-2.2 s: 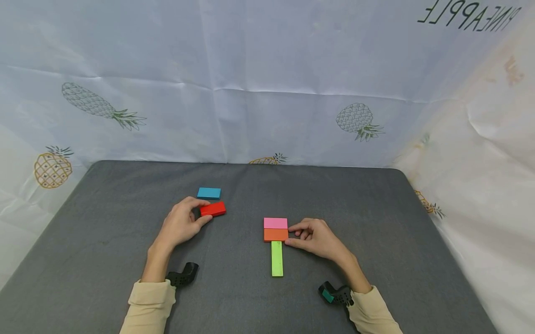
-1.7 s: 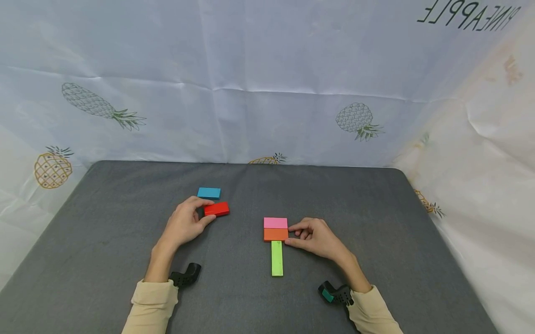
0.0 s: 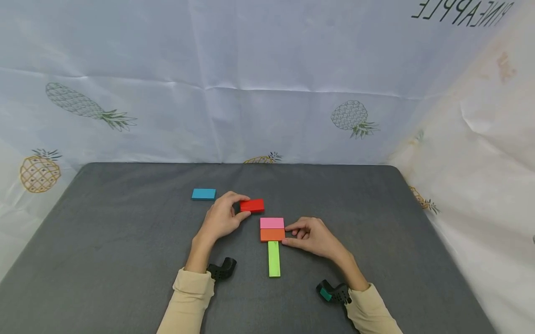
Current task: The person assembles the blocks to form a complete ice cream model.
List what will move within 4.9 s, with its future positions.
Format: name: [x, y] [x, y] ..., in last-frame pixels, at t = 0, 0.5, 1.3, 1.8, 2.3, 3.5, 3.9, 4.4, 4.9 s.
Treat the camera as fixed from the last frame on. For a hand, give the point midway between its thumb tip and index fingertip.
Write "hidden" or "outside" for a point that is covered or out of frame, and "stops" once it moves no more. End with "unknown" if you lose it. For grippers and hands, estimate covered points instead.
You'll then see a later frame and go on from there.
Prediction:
red rectangular block: [252, 205] [252, 208] [255, 209] [255, 210] [257, 210] [271, 212] stops
left hand: [249, 208] [249, 211] [253, 212] [243, 210] [245, 211] [260, 213] stops

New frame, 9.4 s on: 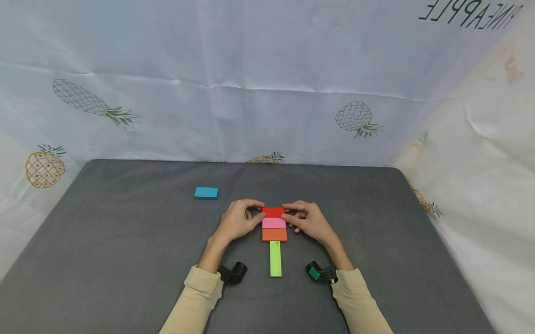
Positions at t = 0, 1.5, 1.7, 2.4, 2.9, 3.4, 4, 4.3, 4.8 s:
blue rectangular block: [206, 193] [206, 193] [206, 193] [207, 192] [207, 192] [210, 191] [232, 192] [240, 192] [252, 196]
left hand: [264, 213] [204, 190] [200, 191] [199, 192] [198, 193] [202, 192] [223, 193] [232, 195] [245, 198]

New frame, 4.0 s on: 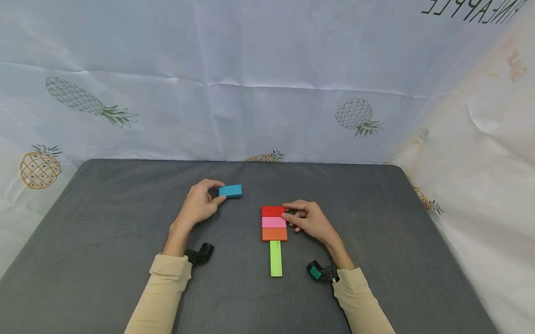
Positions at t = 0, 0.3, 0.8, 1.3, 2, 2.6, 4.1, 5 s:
blue rectangular block: [231, 191] [239, 191] [251, 195] [257, 198] [264, 200] [265, 200] [273, 201] [273, 201]
left hand: [222, 193] [232, 194] [244, 198] [251, 200] [258, 200] [255, 199] [263, 201] [263, 202]

